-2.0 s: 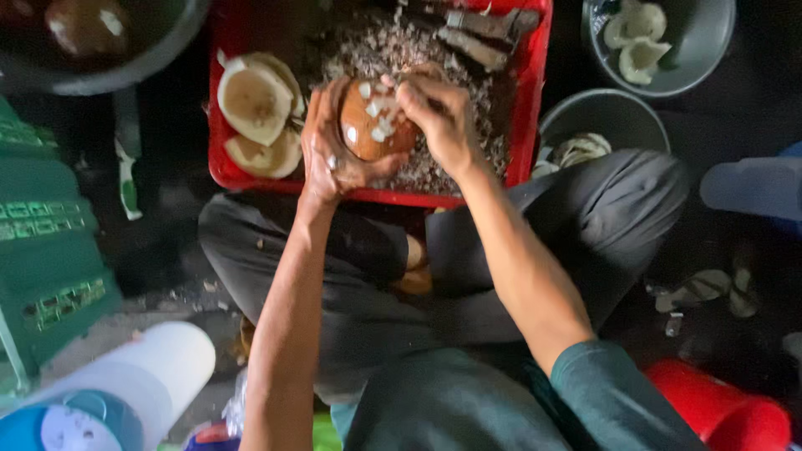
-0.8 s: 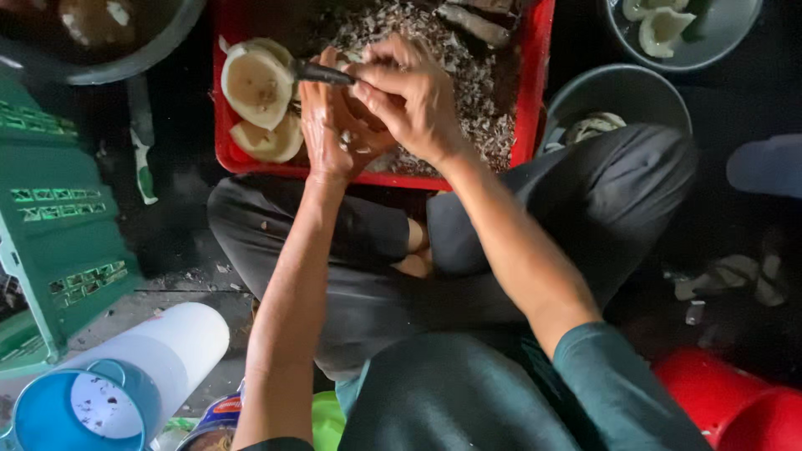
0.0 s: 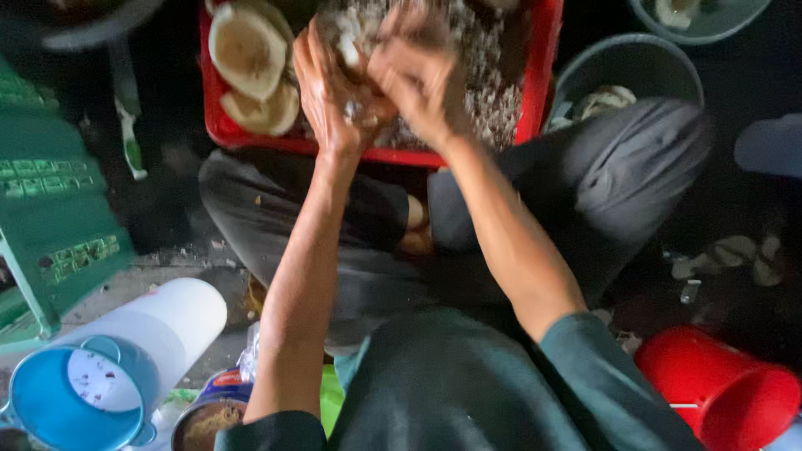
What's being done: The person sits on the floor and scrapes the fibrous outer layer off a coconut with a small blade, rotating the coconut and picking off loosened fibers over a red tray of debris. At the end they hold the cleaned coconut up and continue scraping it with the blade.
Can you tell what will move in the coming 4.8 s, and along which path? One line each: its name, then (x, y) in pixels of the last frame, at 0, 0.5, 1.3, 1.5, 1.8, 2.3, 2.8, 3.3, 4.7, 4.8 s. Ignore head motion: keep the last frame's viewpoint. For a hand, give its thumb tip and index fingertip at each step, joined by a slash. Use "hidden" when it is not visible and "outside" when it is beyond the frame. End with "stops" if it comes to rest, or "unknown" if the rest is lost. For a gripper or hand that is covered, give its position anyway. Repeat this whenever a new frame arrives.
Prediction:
round brown and white coconut: (356, 65) (355, 71) (353, 66) (360, 62) (359, 64) (356, 60) (349, 48) (362, 48) (343, 62) (349, 47)
small dark metal scraping blade: (334, 41) (343, 41) (328, 33) (357, 6) (377, 34) (398, 42) (380, 42) outside (329, 23) (336, 19)
left hand: (387, 81)/(321, 20) (395, 103)/(344, 14) (396, 84)/(325, 24) (398, 96)/(327, 27) (396, 100)/(315, 31) (397, 92)/(310, 22) (386, 82)/(317, 16) (395, 87)/(316, 15) (383, 87)/(325, 8) (386, 90)/outside
right hand: (391, 71)/(389, 60) (383, 63)/(382, 62) (368, 51)/(370, 47) (359, 33)/(365, 42) (392, 51)/(383, 49) (412, 57)/(406, 49) (380, 70)/(378, 60) (357, 18)/(357, 19) (371, 37)/(368, 28) (353, 7)/(351, 2)

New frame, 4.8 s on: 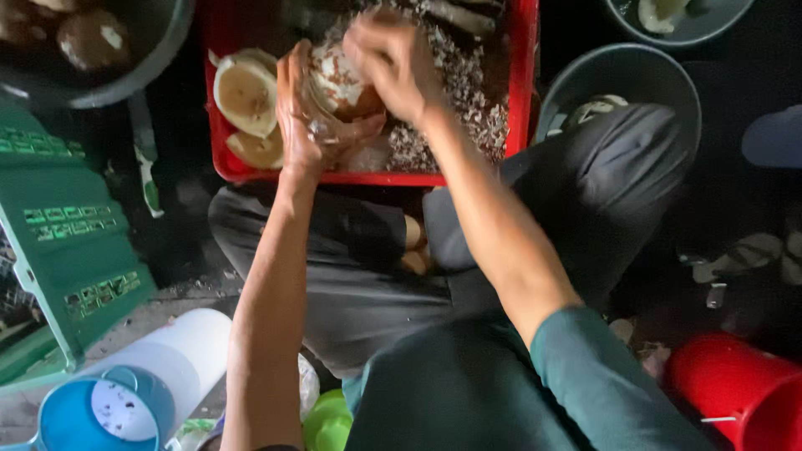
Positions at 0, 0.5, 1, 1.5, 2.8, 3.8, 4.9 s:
round brown and white coconut: (343, 83) (346, 79) (348, 83) (334, 78) (361, 83) (349, 88) (346, 88)
small dark metal scraping blade: (329, 59) (362, 34) (385, 57) (300, 91) (395, 47) (349, 54) (308, 71)
left hand: (381, 119)/(303, 43) (382, 109)/(307, 39) (384, 109)/(303, 41) (389, 103)/(299, 48) (386, 125)/(338, 31) (383, 117)/(299, 57) (379, 101)/(309, 41)
right hand: (344, 47)/(342, 43) (353, 82)/(345, 75) (392, 70)/(392, 89) (346, 84)/(344, 77) (410, 52)/(399, 50) (353, 70)/(357, 81) (355, 80)/(356, 73)

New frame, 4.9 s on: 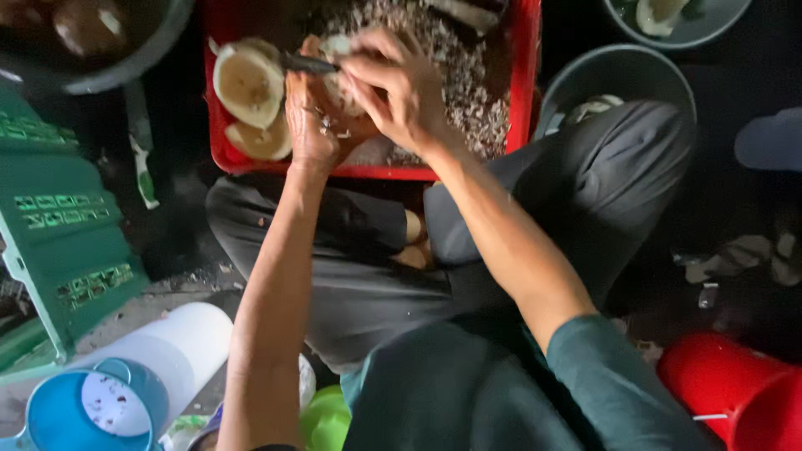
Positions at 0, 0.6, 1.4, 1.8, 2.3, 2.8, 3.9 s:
small dark metal scraping blade: (309, 64) (354, 28) (362, 31) (317, 68) (343, 50) (357, 54) (357, 20)
left hand: (380, 97)/(311, 34) (390, 115)/(311, 35) (394, 110)/(299, 52) (378, 99)/(317, 30) (374, 111)/(300, 43) (379, 94)/(308, 34) (395, 126)/(315, 44)
right hand: (356, 74)/(358, 67) (355, 50)/(361, 55) (386, 47)/(385, 32) (364, 76)/(359, 61) (362, 60)/(369, 73) (378, 66)/(375, 70) (354, 41)/(355, 37)

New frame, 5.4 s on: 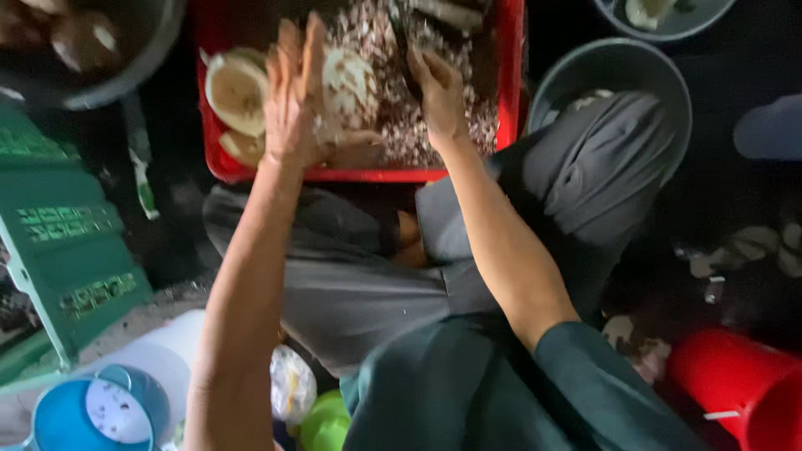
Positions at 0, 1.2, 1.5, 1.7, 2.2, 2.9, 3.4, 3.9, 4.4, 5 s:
small dark metal scraping blade: (403, 40) (381, 38) (303, 35) (307, 45) (314, 49) (323, 55) (334, 51) (398, 45) (386, 43) (375, 41)
left hand: (376, 138)/(308, 33) (372, 119)/(277, 40) (341, 114)/(296, 48) (382, 109)/(299, 48) (369, 104)/(288, 53) (353, 109)/(316, 39) (366, 116)/(300, 41) (381, 119)/(288, 33) (370, 114)/(295, 48) (376, 125)/(297, 43)
right hand: (411, 60)/(395, 62) (393, 58)/(374, 63) (313, 56)/(319, 47) (329, 52)/(332, 53) (355, 62)/(351, 61) (355, 73)/(351, 52) (366, 77)/(362, 64) (411, 53)/(396, 50) (352, 57)/(349, 49) (387, 60)/(377, 80)

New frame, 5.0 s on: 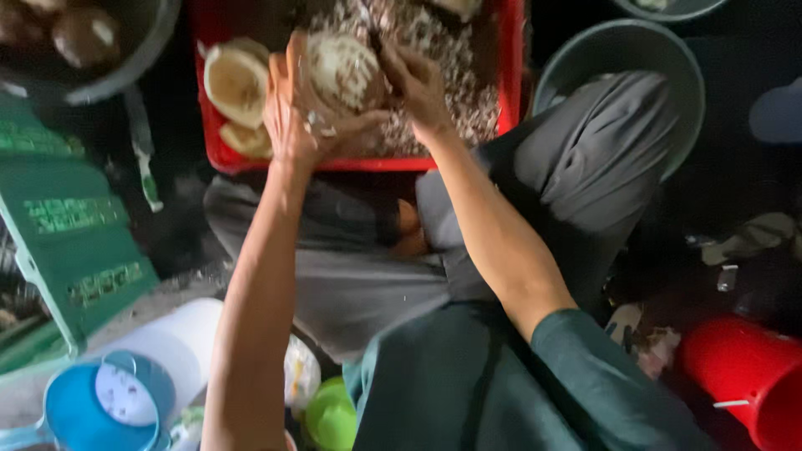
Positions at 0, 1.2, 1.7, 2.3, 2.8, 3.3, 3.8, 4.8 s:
small dark metal scraping blade: (373, 33) (376, 39) (296, 84) (334, 56) (375, 28) (328, 21) (345, 19) (299, 62)
left hand: (376, 118)/(295, 37) (380, 99)/(290, 37) (369, 85)/(310, 37) (381, 96)/(297, 37) (365, 92)/(311, 49) (367, 98)/(300, 29) (373, 98)/(299, 32) (368, 83)/(304, 25)
right hand: (386, 52)/(377, 72) (393, 77)/(381, 65) (337, 84)/(333, 68) (361, 61)/(360, 59) (392, 47)/(376, 58) (332, 46)/(335, 46) (348, 43)/(350, 41) (337, 62)/(343, 57)

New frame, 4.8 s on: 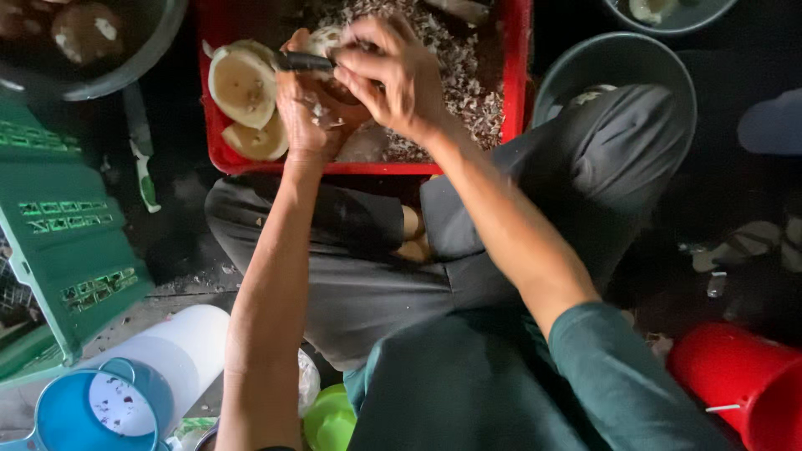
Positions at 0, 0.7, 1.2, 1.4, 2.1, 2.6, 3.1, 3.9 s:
small dark metal scraping blade: (306, 61) (331, 22) (362, 27) (372, 38) (331, 16) (351, 20) (372, 20) (301, 63)
left hand: (373, 85)/(311, 25) (382, 90)/(318, 37) (386, 93)/(314, 38) (383, 87)/(314, 38) (387, 101)/(313, 39) (335, 86)/(294, 47) (363, 80)/(292, 30) (370, 85)/(303, 29)
right hand: (345, 63)/(350, 58) (336, 56)/(344, 62) (377, 51)/(373, 47) (372, 47)/(378, 67) (334, 45)/(340, 49) (362, 39)/(356, 37) (368, 48)/(367, 34) (348, 75)/(348, 64)

